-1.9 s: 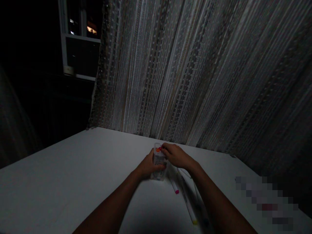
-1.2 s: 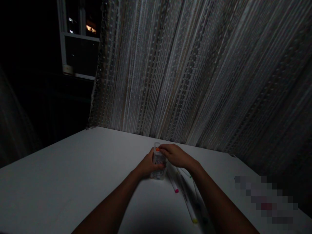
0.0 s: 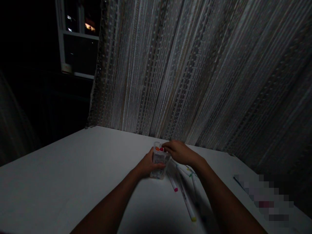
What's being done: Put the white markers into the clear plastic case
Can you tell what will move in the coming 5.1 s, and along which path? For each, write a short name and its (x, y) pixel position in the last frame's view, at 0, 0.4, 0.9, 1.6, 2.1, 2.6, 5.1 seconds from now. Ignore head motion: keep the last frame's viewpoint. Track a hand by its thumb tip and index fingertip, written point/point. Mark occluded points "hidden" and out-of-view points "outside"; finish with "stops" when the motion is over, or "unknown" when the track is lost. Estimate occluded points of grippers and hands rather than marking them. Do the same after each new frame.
white marker with pink cap: (172, 181) (172, 181) (172, 181) (172, 181) (172, 181) (173, 166) (157, 156)
right hand: (165, 149)/(162, 153) (167, 152)/(162, 152) (165, 150)/(159, 151) (159, 145)/(153, 145) (175, 157)/(172, 157) (174, 170)/(173, 160) (158, 140)/(158, 142)

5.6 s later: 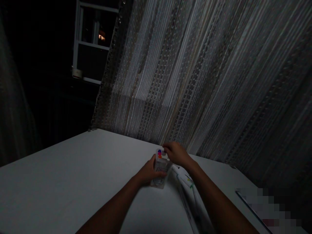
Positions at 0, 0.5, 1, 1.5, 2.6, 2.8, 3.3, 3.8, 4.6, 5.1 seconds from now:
white marker with light blue cap: (193, 203) (193, 203) (193, 203) (193, 203) (193, 203) (193, 203) (193, 203) (193, 203) (187, 144) (164, 165)
right hand: (165, 149)/(161, 151) (171, 156)/(165, 156) (164, 155)/(160, 157) (167, 152)/(164, 153) (166, 152)/(162, 151) (163, 149)/(157, 148) (164, 149)/(158, 149) (177, 162)/(176, 163) (189, 139)/(189, 130) (165, 151)/(161, 152)

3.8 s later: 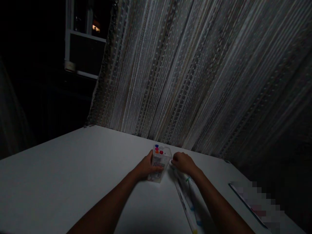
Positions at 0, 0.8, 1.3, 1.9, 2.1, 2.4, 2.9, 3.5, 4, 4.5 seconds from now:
white marker with light blue cap: (187, 194) (183, 139) (160, 159) (162, 162) (162, 162) (162, 162) (163, 162) (159, 160) stops
right hand: (174, 156)/(172, 157) (185, 134)/(186, 125) (161, 146)/(158, 147) (170, 141)/(166, 142) (176, 156)/(175, 159) (177, 160)/(176, 165) (167, 151)/(167, 153) (160, 147)/(158, 150) (162, 146)/(162, 153) (161, 150)/(162, 157)

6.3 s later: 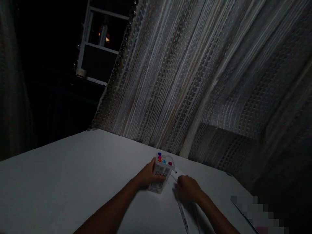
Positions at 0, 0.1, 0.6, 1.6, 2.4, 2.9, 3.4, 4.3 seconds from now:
white marker with yellow cap: (184, 217) (185, 220) (190, 161) (166, 168) hidden hidden hidden (168, 174)
right hand: (179, 183)/(179, 184) (178, 191)/(177, 191) (195, 148)/(193, 144) (169, 160)/(166, 162) (165, 159)/(158, 158) (164, 157)/(159, 156) (165, 156)/(159, 154) (180, 184)/(176, 181)

